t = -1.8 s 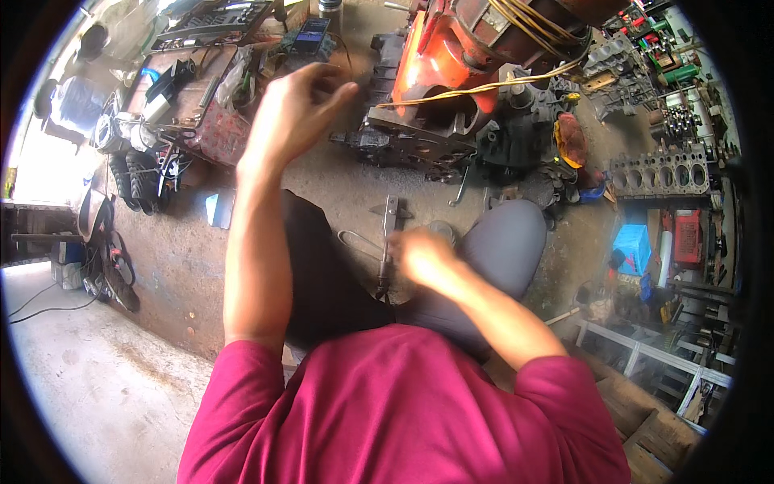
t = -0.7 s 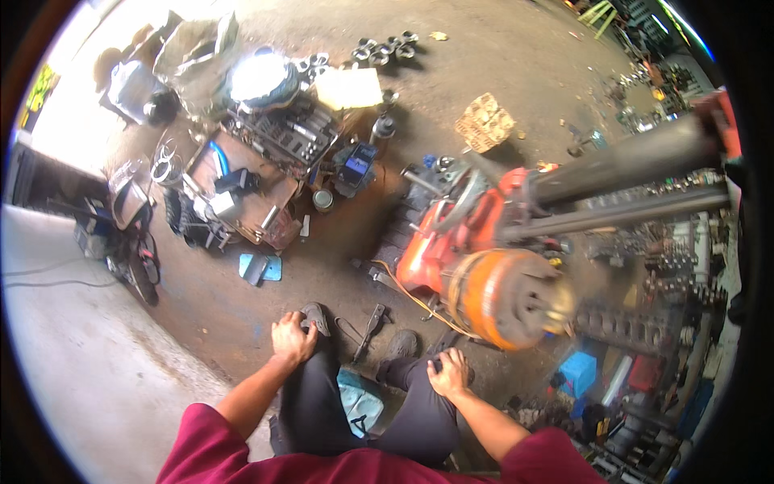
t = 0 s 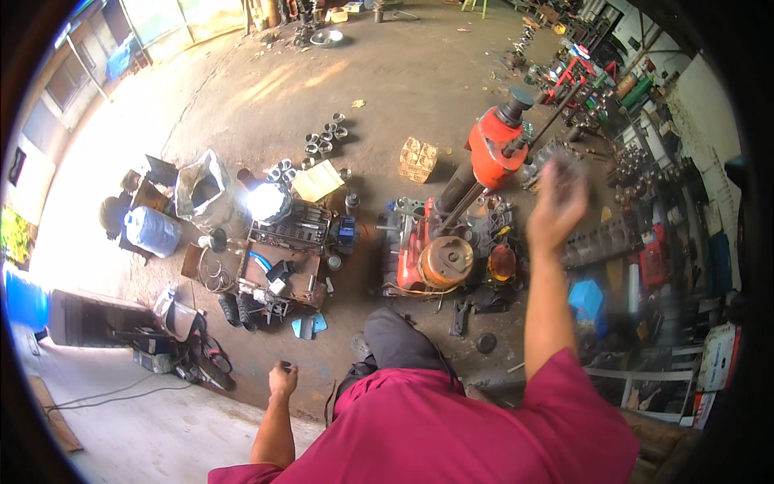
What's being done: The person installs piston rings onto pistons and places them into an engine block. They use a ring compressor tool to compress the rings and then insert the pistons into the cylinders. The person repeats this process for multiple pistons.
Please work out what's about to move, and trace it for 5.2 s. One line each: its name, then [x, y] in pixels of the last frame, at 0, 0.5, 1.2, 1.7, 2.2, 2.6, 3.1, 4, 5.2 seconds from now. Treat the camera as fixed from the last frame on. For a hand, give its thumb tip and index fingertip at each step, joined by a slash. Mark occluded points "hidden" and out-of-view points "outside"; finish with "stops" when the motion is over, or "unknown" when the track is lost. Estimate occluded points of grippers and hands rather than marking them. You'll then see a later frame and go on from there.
left hand: [296, 367]/[288, 365] [293, 333]/[289, 334] [278, 245]/[276, 248] [314, 170]/[310, 171] [336, 140]/[335, 141] [369, 105]/[366, 108] [358, 96]/[354, 100] [452, 91]/[449, 94] [472, 130]/[471, 136]
right hand: [547, 166]/[553, 160] [573, 68]/[576, 75] [585, 79]/[581, 93] [606, 97]/[594, 107] [702, 209]/[690, 221] [672, 385]/[680, 390] [652, 249]/[657, 272] [606, 154]/[625, 184] [407, 115]/[404, 120]

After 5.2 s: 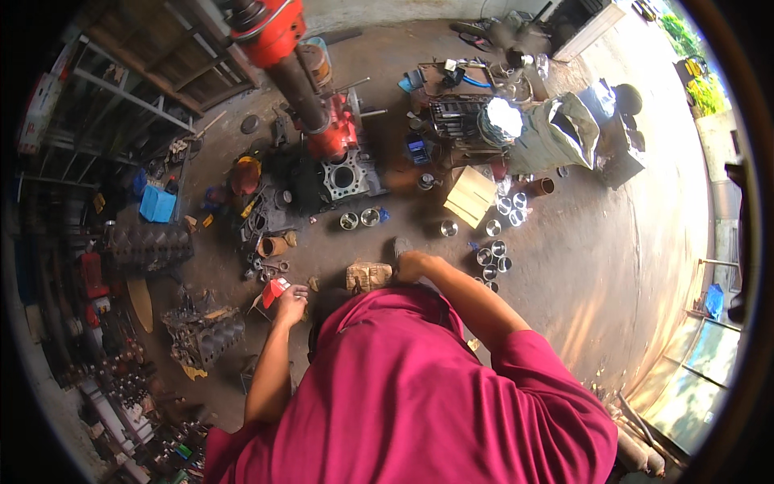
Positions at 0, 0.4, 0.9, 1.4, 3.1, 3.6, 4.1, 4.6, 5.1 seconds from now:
left hand: [306, 299]/[306, 292] [318, 285]/[318, 284] [290, 288]/[299, 291] [361, 196]/[367, 192] [292, 141]/[299, 131] [291, 135]/[292, 129] [287, 122]/[291, 114] [259, 136]/[250, 139] [233, 167]/[234, 167]
right hand: [405, 276]/[407, 273] [404, 264]/[407, 264] [402, 210]/[409, 201] [410, 159]/[423, 139] [358, 119]/[357, 128] [357, 114]/[352, 122] [355, 102]/[348, 110] [369, 107]/[371, 108] [401, 152]/[399, 149]

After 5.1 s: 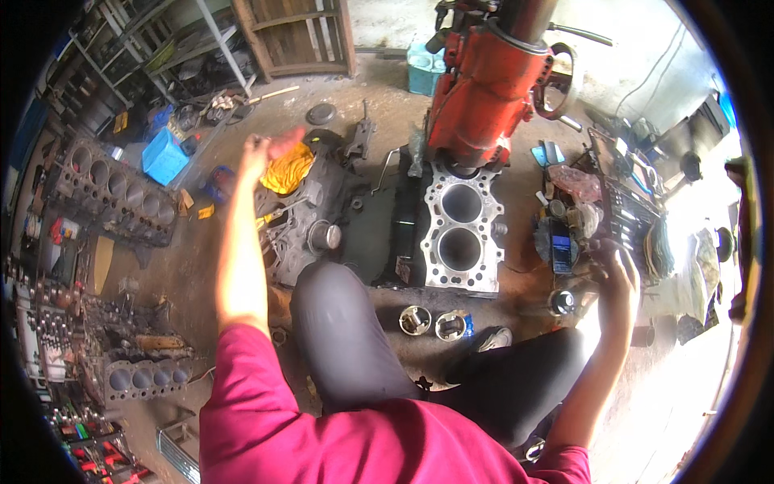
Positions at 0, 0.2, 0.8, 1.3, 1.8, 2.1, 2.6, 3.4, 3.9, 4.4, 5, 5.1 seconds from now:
reddish wiping cloth: [283, 143] [320, 119] [529, 294] [437, 213] [536, 189] [472, 191] [443, 184] [414, 175] [444, 258] [429, 208] [403, 222] [464, 173]
left hand: [269, 142]/[270, 143] [273, 107]/[296, 107] [535, 290]/[534, 257] [432, 190]/[450, 166] [473, 206]/[481, 204] [377, 142]/[403, 151] [347, 139]/[381, 146] [355, 137]/[393, 146] [348, 141]/[385, 150] [352, 142]/[388, 152] [344, 140]/[382, 149] [337, 141]/[374, 149]
right hand: [615, 247]/[601, 239] [572, 242]/[551, 225] [557, 265]/[526, 243] [475, 276]/[480, 234] [528, 205]/[538, 194] [458, 203]/[475, 179] [428, 192]/[422, 177] [404, 192]/[397, 171] [472, 271]/[462, 250] [442, 230]/[435, 210] [423, 238]/[423, 216] [472, 210]/[463, 185]

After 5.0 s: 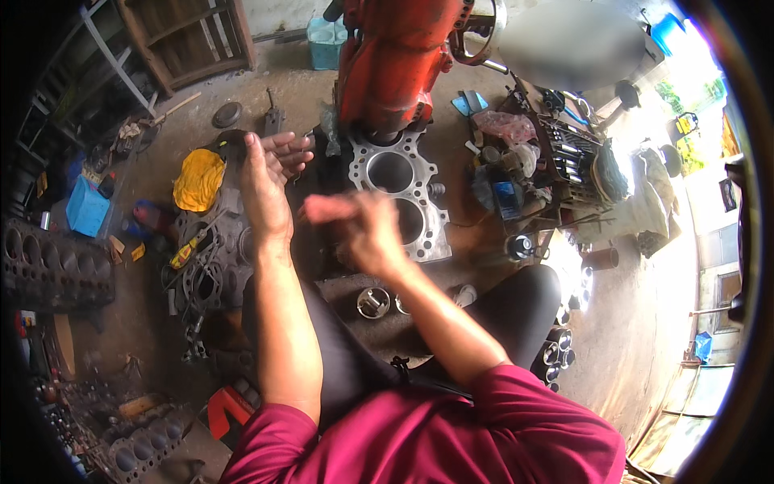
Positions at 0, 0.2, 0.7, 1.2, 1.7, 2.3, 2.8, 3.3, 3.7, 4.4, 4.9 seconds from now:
reddish wiping cloth: [331, 209] [387, 141] [390, 181] hidden hidden [416, 315] [406, 322] [465, 216] [381, 181] [474, 162] [616, 147]
left hand: [243, 138]/[289, 137] [236, 141]/[281, 139] [239, 129]/[282, 129] [230, 129]/[269, 128] [254, 140]/[277, 144] [408, 191]/[381, 178] [415, 194]/[381, 191] [295, 119]/[298, 132] [277, 112]/[277, 121] [303, 130]/[301, 123] [310, 145]/[305, 133]
right hand: [357, 220]/[351, 197] [403, 178]/[387, 153] [395, 192]/[388, 198] [400, 185]/[395, 193] [595, 109]/[586, 84] [445, 317]/[426, 302] [438, 324]/[422, 312] [503, 232]/[491, 207] [387, 194]/[381, 193] [392, 197]/[385, 204] [577, 165]/[567, 139]

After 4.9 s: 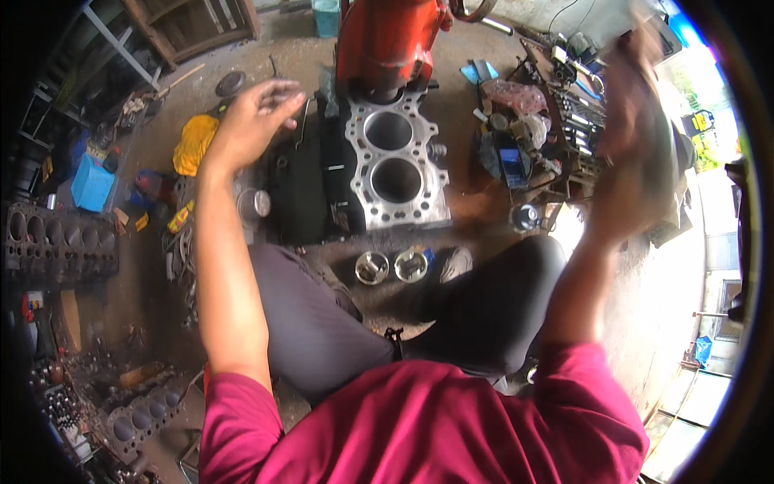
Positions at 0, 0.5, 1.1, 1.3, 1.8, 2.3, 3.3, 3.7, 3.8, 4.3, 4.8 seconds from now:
reddish wiping cloth: [624, 103] [452, 241] [236, 154] [197, 140] stops
silver piston: [371, 267] [371, 267] [371, 267] [368, 266] [371, 267] [412, 266] [429, 142] [404, 125] [401, 121] [397, 120] [394, 132]
left hand: [300, 100]/[297, 90] [434, 241]/[473, 202] [259, 91]/[241, 79] [313, 80]/[305, 67] [261, 94]/[261, 88] [333, 120]/[384, 140] [309, 55]/[314, 58] [291, 63]/[284, 64] [296, 61]/[288, 64] [330, 61]/[319, 60] [352, 76]/[340, 68]
right hand: [582, 123]/[571, 94] [486, 255]/[473, 219] [407, 276]/[409, 267] [366, 284]/[369, 277] [359, 281]/[365, 279] [458, 290]/[423, 265] [455, 161]/[452, 161] [421, 131]/[422, 132] [414, 127]/[412, 129] [406, 127]/[405, 128] [403, 139]/[398, 145]

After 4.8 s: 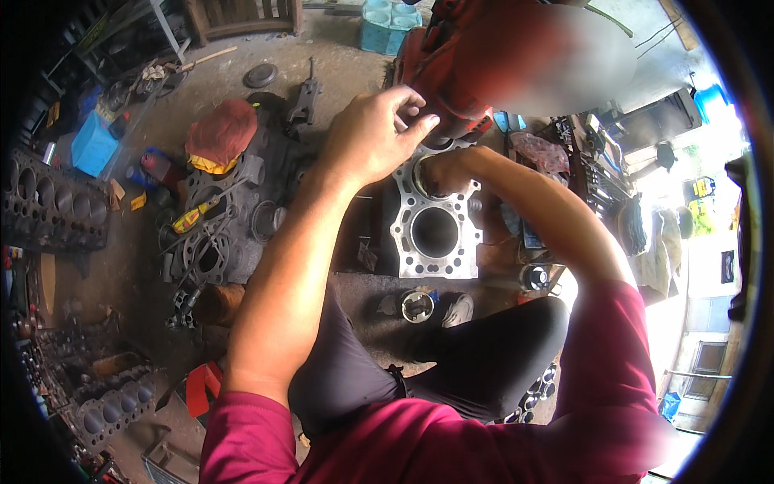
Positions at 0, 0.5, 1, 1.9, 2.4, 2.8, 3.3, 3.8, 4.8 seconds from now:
silver piston: [433, 175] hidden hidden [460, 188] [467, 187] stops
left hand: [431, 122]/[416, 106] [436, 125]/[421, 109] [429, 121]/[413, 103] [425, 147]/[413, 128] [400, 179]/[393, 156] [417, 201]/[413, 177] [438, 184]/[441, 173] [430, 171]/[436, 162] [514, 260]/[516, 257]
right hand: [441, 185]/[433, 188] [419, 199]/[415, 200] [424, 198]/[423, 198] [462, 203]/[459, 197] [586, 225]/[590, 221] [615, 197]/[616, 200] [612, 168]/[611, 162] [612, 156]/[611, 156] [558, 257]/[554, 237]

